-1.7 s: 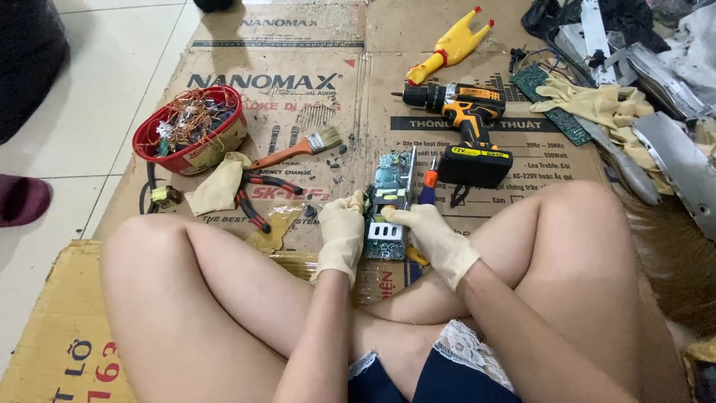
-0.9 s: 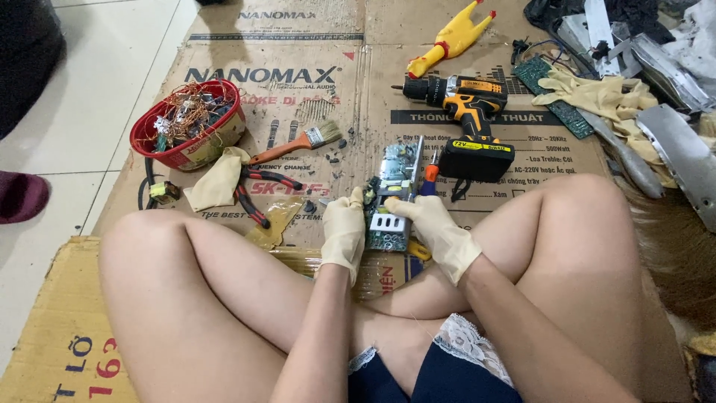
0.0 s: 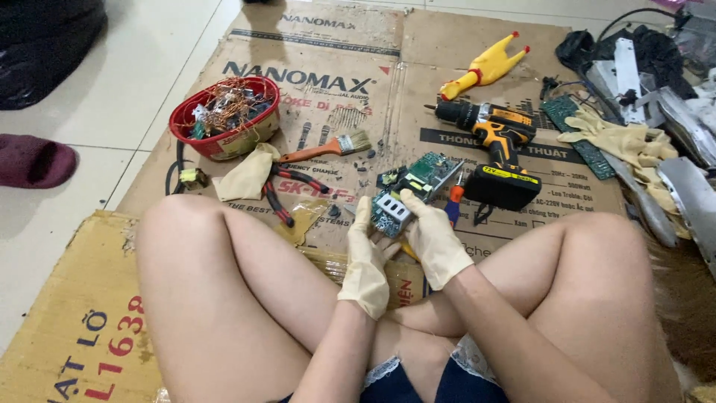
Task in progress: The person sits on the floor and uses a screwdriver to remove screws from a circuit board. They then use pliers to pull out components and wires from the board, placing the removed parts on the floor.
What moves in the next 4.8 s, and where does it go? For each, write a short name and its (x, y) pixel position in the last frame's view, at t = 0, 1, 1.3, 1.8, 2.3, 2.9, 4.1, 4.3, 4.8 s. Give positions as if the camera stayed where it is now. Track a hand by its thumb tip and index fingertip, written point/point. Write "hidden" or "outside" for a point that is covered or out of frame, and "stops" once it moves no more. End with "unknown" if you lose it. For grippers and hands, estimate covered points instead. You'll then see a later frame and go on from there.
green circuit board on metal frame: (416, 190) (393, 202) (387, 200) (405, 219) (406, 214) (412, 212) (416, 224) (413, 230) (413, 229)
orange and blue screwdriver: (454, 201) (454, 201) (453, 195) (449, 187) (434, 222) (428, 232) (410, 237) (408, 244) (453, 199)
left hand: (364, 189)/(380, 211) (360, 209)/(351, 222) (357, 207)/(346, 226) (378, 215)/(362, 231) (376, 211)/(363, 225) (377, 217)/(360, 228) (426, 261)/(412, 274) (427, 261)/(411, 272) (422, 252)/(407, 264)
right hand: (401, 182)/(401, 193) (394, 232)/(410, 233) (435, 217)/(448, 218) (451, 202)/(462, 191) (431, 225)/(444, 230) (425, 239)/(448, 244) (414, 248)/(422, 246) (410, 255)/(418, 251) (441, 213)/(449, 227)

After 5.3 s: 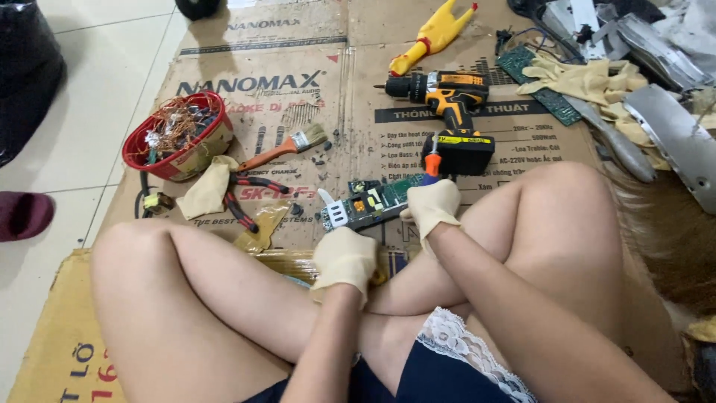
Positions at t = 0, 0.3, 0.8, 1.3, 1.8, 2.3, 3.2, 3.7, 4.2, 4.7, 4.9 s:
green circuit board on metal frame: (376, 201) (376, 201) (367, 196) (351, 196) (368, 206) (360, 201) (364, 204) stops
orange and blue screwdriver: (432, 170) (439, 165) (402, 164) (355, 168) (361, 180) (361, 188) (368, 170) (360, 164) (351, 159) (370, 164) (366, 173)
yellow-handled knife: (333, 208) (293, 194) (251, 180) stops
left hand: (359, 246)/(354, 250) (307, 229)/(287, 168) (347, 205)/(316, 208) (350, 227)/(324, 212) (363, 239)/(328, 210) (361, 235)/(323, 203) (362, 236)/(327, 204) stops
right hand: (411, 200)/(413, 199) (417, 198)/(416, 196) (393, 183)/(401, 185) (352, 162)/(373, 171) (355, 179)/(382, 177) (353, 181)/(381, 196) (371, 175)/(389, 183) (353, 168)/(369, 180) (344, 156)/(359, 169) (365, 158)/(383, 163) (362, 167)/(378, 173)

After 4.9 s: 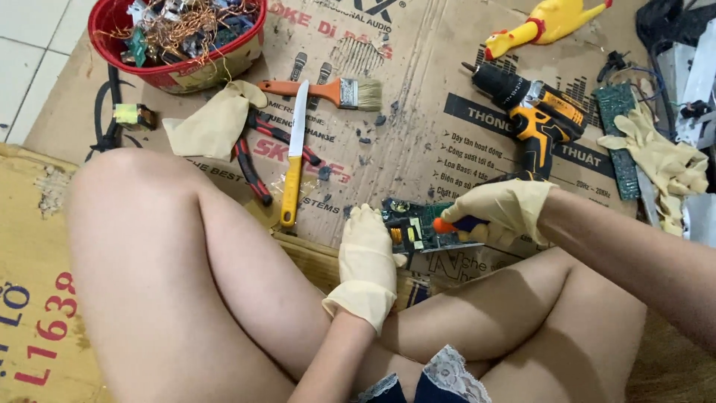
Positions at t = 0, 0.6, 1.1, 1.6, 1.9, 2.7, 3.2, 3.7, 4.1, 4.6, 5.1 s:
orange and blue screwdriver: (450, 224) (450, 215) (434, 234) (432, 245) (429, 248) (424, 244) (444, 217) (439, 207) (425, 223) (419, 239) (461, 234)
left hand: (402, 265)/(370, 213) (404, 266)/(373, 213) (407, 266)/(374, 214) (405, 268)/(372, 214) (403, 266)/(370, 213) (396, 269)/(369, 215) (397, 267)/(370, 213) (399, 265)/(370, 213) (402, 265)/(375, 212) (401, 267)/(375, 213) (421, 274)/(373, 194)
right hand: (446, 212)/(466, 234) (443, 203)/(464, 226) (428, 232)/(446, 257) (430, 243)/(433, 266) (426, 248)/(431, 273) (416, 247)/(418, 268) (442, 221)/(474, 240) (431, 204)/(457, 222) (425, 228)/(434, 243) (411, 244)/(424, 265) (455, 242)/(465, 259)

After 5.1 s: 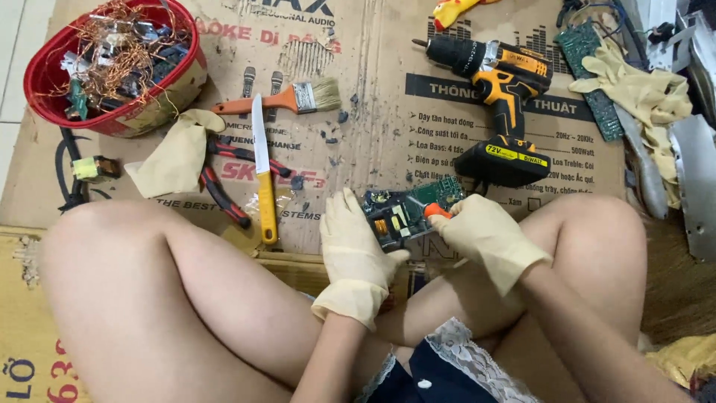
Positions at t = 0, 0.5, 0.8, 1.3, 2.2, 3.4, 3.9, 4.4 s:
orange and blue screwdriver: (439, 214) (417, 212) (419, 208) (412, 224) (415, 234) (428, 224) (417, 233) (415, 231)
left hand: (408, 260)/(345, 192) (355, 196)/(319, 172) (355, 199)/(316, 172) (351, 202)/(319, 172) (356, 210)/(322, 177) stops
right hand: (433, 223)/(448, 238) (413, 217)/(442, 237) (420, 211)/(445, 232) (405, 227)/(420, 248) (411, 236)/(418, 259) (426, 224)/(433, 236) (416, 235)/(423, 246) (411, 234)/(422, 242)

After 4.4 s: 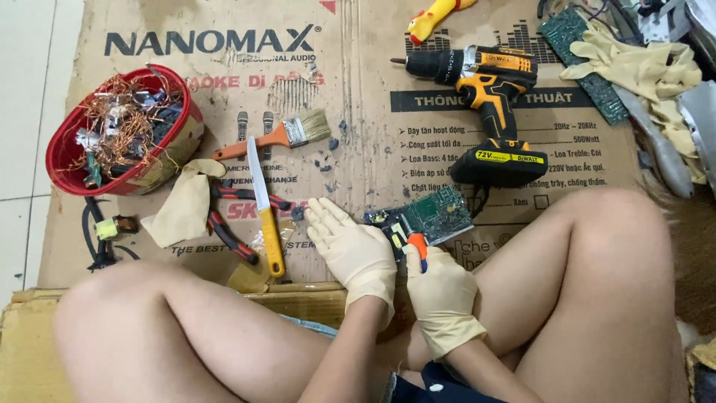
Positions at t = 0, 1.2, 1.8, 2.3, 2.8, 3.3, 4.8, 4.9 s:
orange and blue screwdriver: (418, 245) (434, 241) (424, 205) (403, 202) (411, 189) (433, 223) (420, 242) (420, 244)
right hand: (414, 249)/(428, 255) (429, 242)/(436, 256) (411, 226)/(422, 229) (405, 220)/(414, 221) (407, 210)/(417, 213) (438, 221)/(442, 235) (407, 247)/(434, 260) (408, 246)/(435, 260)

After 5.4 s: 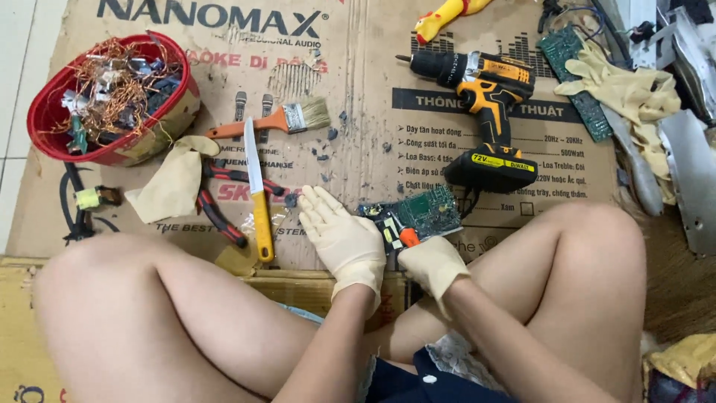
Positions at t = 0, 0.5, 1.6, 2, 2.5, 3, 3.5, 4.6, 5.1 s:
orange and blue screwdriver: (411, 238) (409, 242) (420, 234) (407, 230) (392, 232) (406, 237) (421, 229) (410, 233) (410, 234)
right hand: (405, 261)/(412, 262) (412, 256)/(411, 259) (404, 237)/(414, 253) (418, 222)/(406, 256) (396, 232)/(392, 252) (413, 237)/(391, 259) (422, 226)/(421, 252) (405, 234)/(416, 251) (409, 233)/(417, 258)

